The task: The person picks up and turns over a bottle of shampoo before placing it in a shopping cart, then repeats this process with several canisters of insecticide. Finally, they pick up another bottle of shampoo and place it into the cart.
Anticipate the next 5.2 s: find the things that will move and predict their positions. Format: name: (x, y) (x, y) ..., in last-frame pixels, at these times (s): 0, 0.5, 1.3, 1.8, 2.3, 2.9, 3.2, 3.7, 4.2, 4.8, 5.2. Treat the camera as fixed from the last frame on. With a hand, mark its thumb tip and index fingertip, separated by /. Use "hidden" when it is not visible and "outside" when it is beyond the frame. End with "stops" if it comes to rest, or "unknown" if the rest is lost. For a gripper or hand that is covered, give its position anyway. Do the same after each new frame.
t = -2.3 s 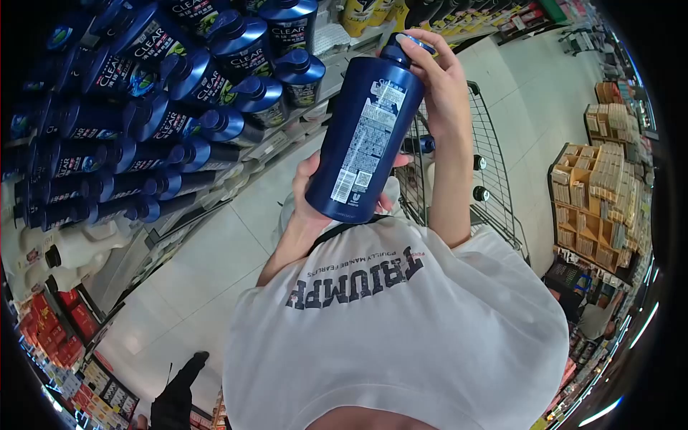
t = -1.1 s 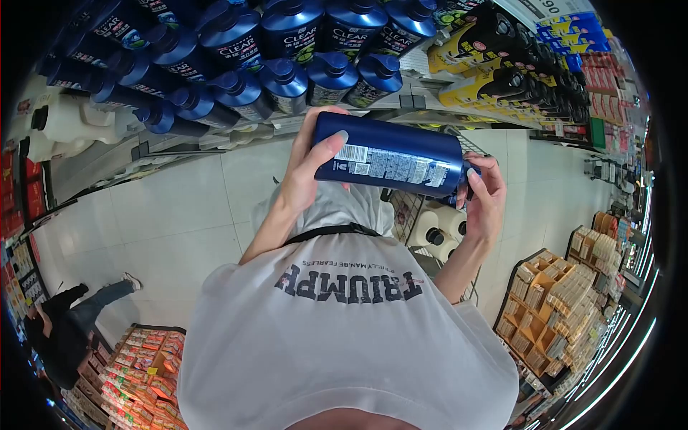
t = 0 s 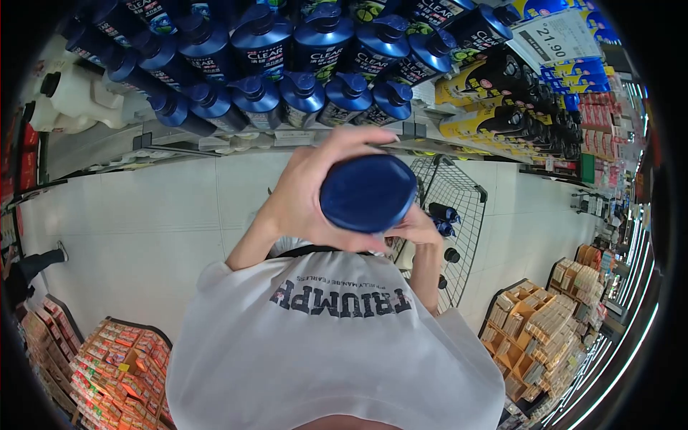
blue CLEAR shampoo pump bottle: (369, 193) (372, 219) (465, 215) (435, 204) (429, 205) hidden hidden hidden hidden hidden hidden
blue CLEAR shampoo pump bottle: (420, 59) (420, 59) (420, 59) (420, 59) (420, 59) (420, 59) (426, 63) (495, 204) (441, 249) (438, 267) (436, 266)
left hand: (378, 251)/(382, 131) (385, 265)/(404, 173) (443, 174)/(439, 188) (378, 161)/(382, 162) (385, 155)/(388, 156) (410, 130)/(415, 136) (404, 144)/(407, 145) (475, 167)/(488, 194) (449, 231)/(442, 251) (455, 255)/(443, 276) (449, 257)/(443, 272)
right hand: (378, 235)/(371, 210) (356, 225)/(354, 201) (491, 237)/(497, 229) (448, 208)/(449, 201) (440, 212)/(442, 202) (456, 54)/(469, 41) (450, 54)/(465, 43) (571, 180)/(581, 182) (506, 235)/(504, 231) (501, 276)/(499, 268) (495, 276)/(503, 269)

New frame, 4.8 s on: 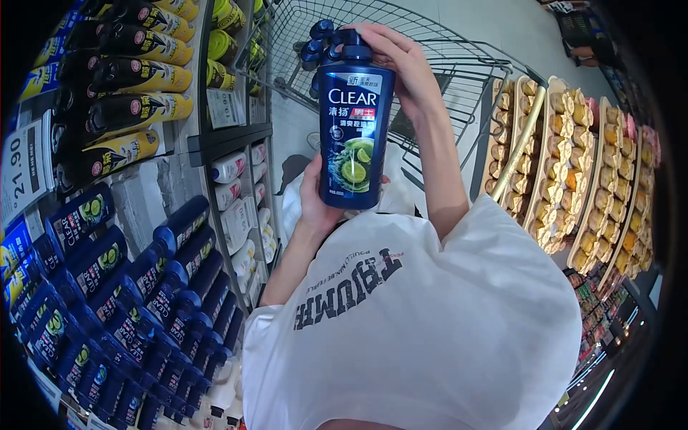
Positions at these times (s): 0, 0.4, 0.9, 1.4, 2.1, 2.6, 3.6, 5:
blue CLEAR shampoo pump bottle: (355, 129) (355, 128) (334, 124) (338, 130) (335, 138) (323, 126) (316, 144) (312, 147)
left hand: (310, 147)/(362, 139) (318, 149)/(355, 139) (321, 146)/(346, 132) (307, 151)/(359, 139) (299, 157)/(336, 145) (236, 178)/(259, 147) (209, 183)/(238, 162) (317, 176)/(237, 119)
right hand: (364, 32)/(351, 28) (370, 33)/(351, 19) (313, 41)/(319, 30) (328, 40)/(320, 28) (314, 55)/(309, 42) (370, 54)/(360, 45) (389, 118)/(379, 100) (332, 143)/(321, 130)

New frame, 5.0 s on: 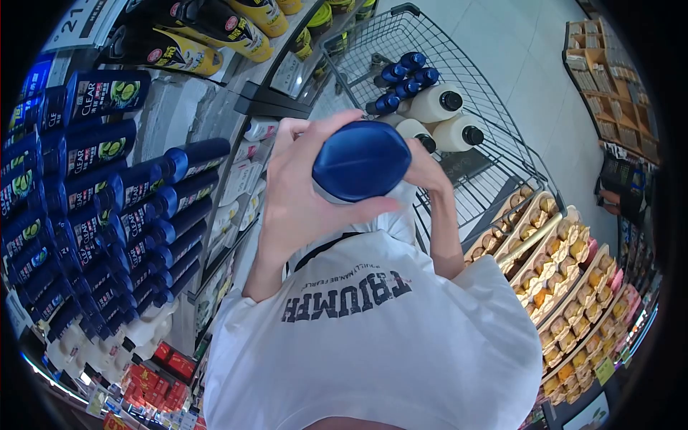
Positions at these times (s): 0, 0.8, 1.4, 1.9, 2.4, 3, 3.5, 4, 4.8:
blue CLEAR shampoo pump bottle: (362, 161) (370, 59) (370, 87) (366, 87) hidden hidden hidden hidden hidden
yellow and black insecticide can: (231, 28) (231, 28) (231, 28) (231, 28) (231, 28) (231, 28) (246, 44) (342, 56) (419, 130)
left hand: (386, 202)/(357, 115) (353, 119)/(350, 117) (372, 141)/(364, 125) (372, 115)/(372, 114) (282, 63)/(283, 65) (247, 74)/(250, 73) (236, 78)/(253, 78) (272, 91)/(335, 106) (386, 152)/(410, 160)
right hand: (383, 169)/(380, 153) (387, 60)/(388, 45) (373, 89)/(367, 80) (375, 94)/(372, 78) (199, 7)/outside (169, 27)/outside (202, 63)/(188, 18) outside (481, 73)/(476, 65)

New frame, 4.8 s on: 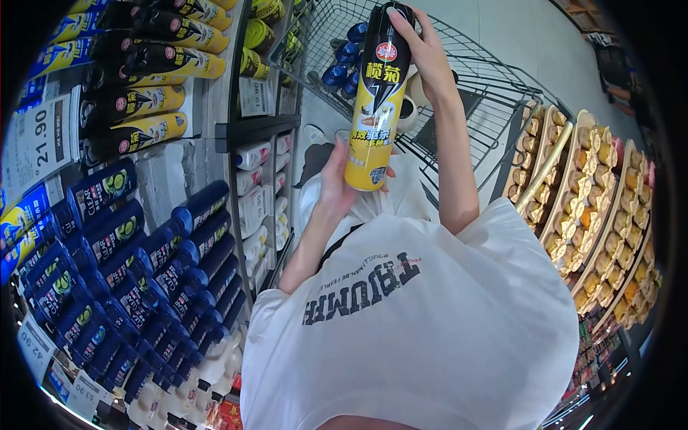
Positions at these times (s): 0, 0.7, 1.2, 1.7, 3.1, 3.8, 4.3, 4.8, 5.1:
yellow and black insecticide can: (380, 99) (367, 93) (374, 96) (362, 90) (349, 99) (336, 121) (329, 127) (285, 146) (271, 161)
left hand: (342, 138)/(376, 133) (374, 198)/(379, 142) (396, 214)/(365, 131) (388, 177)/(339, 127) (286, 169)/(293, 125) (268, 164)/(237, 127) (264, 161)/(234, 131) (303, 182)/(215, 129) (289, 191)/(202, 152)
right hand: (391, 15)/(388, 10) (404, 19)/(342, 15) (406, 19)/(349, 14) (372, 13)/outside (374, 26)/(388, 11) (469, 98)/(412, 77) (452, 102)/(406, 100) (347, 169)/(322, 129) (309, 175)/(297, 137)

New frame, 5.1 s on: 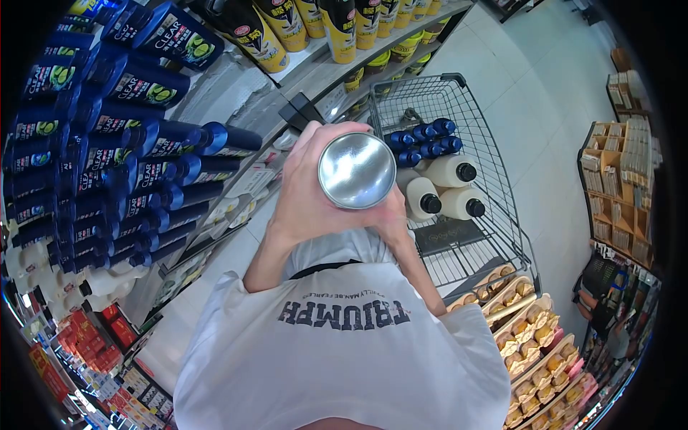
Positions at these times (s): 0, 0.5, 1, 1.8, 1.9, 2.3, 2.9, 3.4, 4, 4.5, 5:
yellow and black insecticide can: (358, 172) (354, 176) (395, 156) (445, 104) (446, 106) (445, 109) (454, 111) stops
yellow and black insecticide can: (249, 37) (249, 37) (249, 37) (249, 37) (249, 37) (249, 37) (249, 37) (259, 33) (391, 37) (428, 140) (449, 174)
left hand: (383, 212)/(360, 125) (384, 210)/(354, 130) (343, 115)/(355, 117) (386, 198)/(396, 189) (386, 196)/(397, 187) (374, 176)/(382, 166) (275, 74)/(264, 68) (274, 83)/(281, 83) (290, 65)/(333, 64) (386, 134)/(411, 168) (421, 196)/(425, 188)
right hand: (354, 202)/(372, 169) (342, 194)/(358, 163) (425, 207)/(435, 168) (450, 113)/(457, 103) (451, 113)/(457, 104) (447, 116)/(457, 105) (260, 35)/(250, 9) (217, 34)/outside unknown

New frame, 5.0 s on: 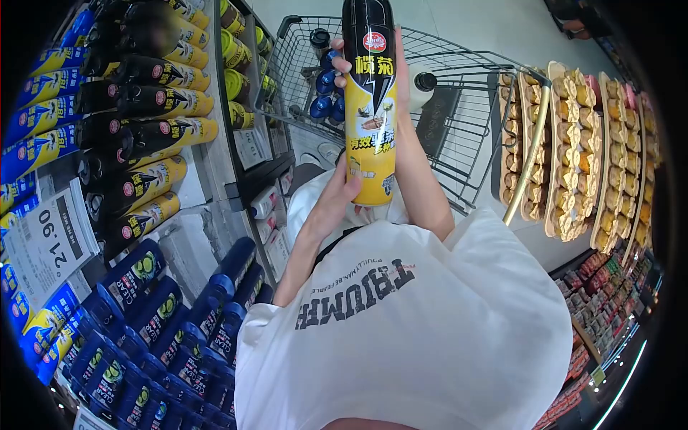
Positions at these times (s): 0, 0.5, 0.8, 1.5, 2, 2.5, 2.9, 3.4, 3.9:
yellow and black insecticide can: (370, 102) (351, 89) (339, 85) (335, 102) (343, 99) (346, 98) (351, 104) (350, 105) (325, 111)
left hand: (360, 175)/(362, 149) (372, 199)/(339, 139) (361, 182)/(332, 142) (302, 194)/(348, 174) (289, 183)/(326, 147) (281, 180)/(300, 137) (233, 157)/(266, 127) (231, 148)/(269, 127) (249, 156)/(220, 132)
right hand: (399, 31)/(348, 24) (384, 18)/(325, 17) (339, 14)/(334, 15) (369, 26)/(304, 38) (368, 29)/(330, 32) (394, 20)/(370, 22) (459, 51)/(415, 36) (449, 64)/(414, 54) (434, 64)/(387, 73)

